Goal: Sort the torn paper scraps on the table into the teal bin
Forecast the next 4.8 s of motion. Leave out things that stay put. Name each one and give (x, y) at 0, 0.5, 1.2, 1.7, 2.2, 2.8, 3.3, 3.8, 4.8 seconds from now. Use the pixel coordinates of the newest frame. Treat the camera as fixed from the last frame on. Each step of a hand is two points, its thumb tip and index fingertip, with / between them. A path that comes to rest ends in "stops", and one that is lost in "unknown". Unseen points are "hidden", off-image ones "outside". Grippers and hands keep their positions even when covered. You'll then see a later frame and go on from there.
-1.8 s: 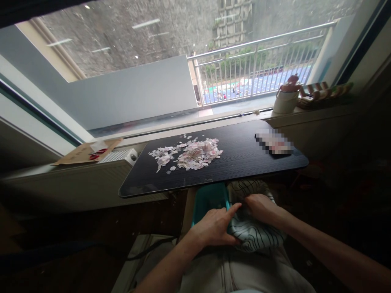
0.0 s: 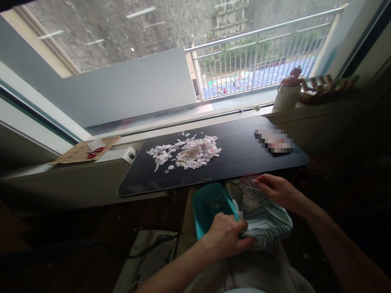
teal plastic bin: (213, 208) (196, 207) (182, 210) (183, 209) (197, 203) (201, 201) (204, 200) (201, 200) (199, 201)
pale bag with black line pattern: (260, 216) (246, 213) (231, 203) (234, 204) (244, 201) (246, 200) (247, 196) (243, 197) (241, 197)
pink transparent protractor: (250, 183) (251, 169) (224, 147) (224, 153) (221, 159) (216, 163) (214, 166) (208, 173) (208, 173)
left hand: (255, 244)/(243, 232) (237, 234)/(224, 226) (214, 235)/(210, 231) (216, 236)/(210, 229) (221, 231)/(218, 229) (234, 233)/(222, 223) (234, 228)/(225, 221) (235, 229)/(221, 222) (233, 227)/(220, 222)
right hand: (258, 184)/(255, 185) (258, 173)/(255, 171) (229, 148)/(229, 148) (229, 154)/(227, 153) (227, 158)/(225, 158) (223, 163)/(221, 162) (220, 166)/(219, 166) (215, 173)/(214, 175) (215, 172)/(215, 173)

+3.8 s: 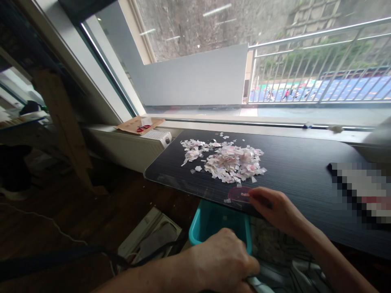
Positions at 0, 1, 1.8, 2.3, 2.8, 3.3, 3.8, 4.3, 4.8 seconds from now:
pink transparent protractor: (241, 195) (241, 195) (253, 178) (251, 181) (254, 180) (244, 190) (246, 182) (240, 189) (237, 186)
left hand: outside/(241, 274) outside/(239, 272) outside/(239, 269) outside/(240, 269) outside/(240, 269) outside/(240, 269) outside/(241, 269) stops
right hand: (251, 200)/(248, 200) (253, 199)/(250, 199) (263, 186)/(259, 185) (261, 188)/(259, 187) (261, 187)/(259, 186) (255, 195)/(252, 193) (255, 190)/(252, 189) (251, 193)/(248, 193) (248, 193)/(244, 192)

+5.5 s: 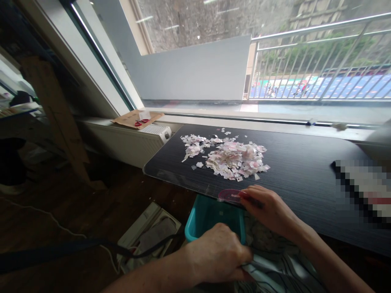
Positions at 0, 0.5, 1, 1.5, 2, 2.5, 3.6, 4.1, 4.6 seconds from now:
teal plastic bin: (216, 219) (211, 218) (208, 218) (204, 218) (202, 217) (205, 217) (213, 220) stops
pale bag with black line pattern: (281, 259) (277, 256) (275, 259) (269, 257) (267, 258) (271, 258) (283, 261) stops
pink transparent protractor: (230, 195) (260, 184) (271, 183) (273, 203) (275, 201) (270, 207) (256, 174) (261, 174) (264, 176)
left hand: (253, 286)/(236, 264) (249, 278)/(233, 259) (244, 274)/(232, 260) (240, 269)/(228, 256) (237, 267)/(226, 257) (242, 271)/(229, 259) (249, 277)/(237, 261) stops
right hand: (242, 198)/(241, 204) (271, 190)/(267, 189) (282, 190)/(279, 189) (284, 208)/(281, 207) (289, 211)/(284, 207) (285, 213)/(282, 211) (264, 179)/(261, 179) (271, 181)/(267, 179) (272, 181)/(270, 180)

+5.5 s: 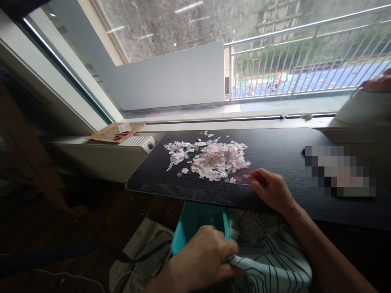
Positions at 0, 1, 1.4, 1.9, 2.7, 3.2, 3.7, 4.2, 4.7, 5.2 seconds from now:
teal plastic bin: (200, 225) (202, 225) (202, 226) (201, 226) (206, 225) (217, 226) (215, 227) stops
pale bag with black line pattern: (268, 252) (268, 253) (268, 253) (267, 252) (273, 253) (282, 256) (280, 256) (279, 255) stops
pink transparent protractor: (244, 177) (244, 176) (245, 173) (247, 176) (247, 178) (237, 191) (236, 190) (235, 192) (227, 192) (225, 199)
left hand: (241, 275)/(228, 263) (241, 274)/(228, 264) (241, 274)/(228, 264) (242, 276)/(227, 265) (248, 279)/(232, 264) outside/(240, 272) outside/(239, 273) outside/(238, 273) (254, 292)/(238, 270) outside/(238, 271)
right hand: (253, 180)/(251, 180) (253, 179)/(251, 179) (254, 177)/(252, 176) (256, 180)/(254, 180) (256, 186)/(255, 185) (247, 195)/(246, 196) (246, 196)/(243, 197) (244, 199)/(244, 200) (236, 197)/(235, 199) (236, 203)/(236, 208)

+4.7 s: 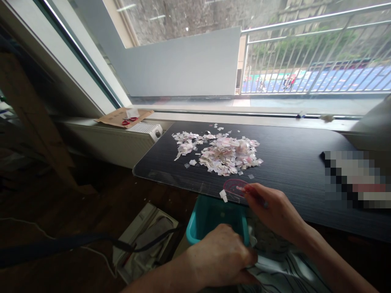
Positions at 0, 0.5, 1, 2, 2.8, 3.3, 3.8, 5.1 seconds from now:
teal plastic bin: (218, 220) (218, 220) (206, 218) (192, 216) stops
pale bag with black line pattern: (284, 256) (284, 259) (273, 250) (253, 247) (255, 247) stops
pink transparent protractor: (236, 188) (234, 195) (264, 172) (252, 173) (256, 176) (252, 175) (258, 186) (248, 163)
left hand: (257, 290)/(241, 266) (257, 291)/(242, 267) (245, 281)/(228, 265) (226, 261)/(217, 253) (228, 260)/(218, 252) (226, 257)/(218, 252) (227, 258)/(218, 253) (228, 260)/(219, 254)
right hand: (246, 194)/(244, 197) (246, 200)/(245, 206) (274, 183)/(272, 180) (261, 179)/(259, 182) (265, 179)/(267, 185) (264, 182)/(263, 186) (271, 193)/(269, 195) (258, 171)/(256, 173)

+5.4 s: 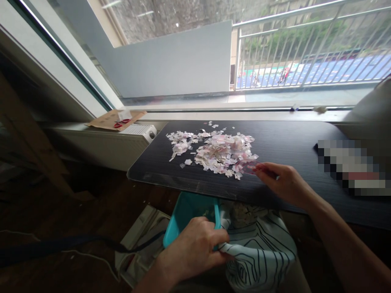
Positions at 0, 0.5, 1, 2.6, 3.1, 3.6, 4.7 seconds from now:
teal plastic bin: (192, 216) (195, 217) (195, 217) (195, 217) (196, 218) (198, 219) (227, 224)
pale bag with black line pattern: (258, 244) (264, 247) (261, 247) (263, 250) (265, 251) (269, 252) (298, 254)
pink transparent protractor: (248, 168) (261, 170) (256, 174) (263, 190) (263, 195) hidden (251, 174)
left hand: (231, 259)/(221, 253) (235, 263)/(224, 255) (234, 260)/(223, 254) (233, 264)/(222, 257) (233, 265)/(223, 258) (239, 272)/(225, 262) outside/(252, 280)
right hand: (258, 174)/(255, 172) (269, 176)/(266, 175) (267, 182)/(263, 181) (275, 197)/(270, 195) (275, 202)/(270, 200) unknown

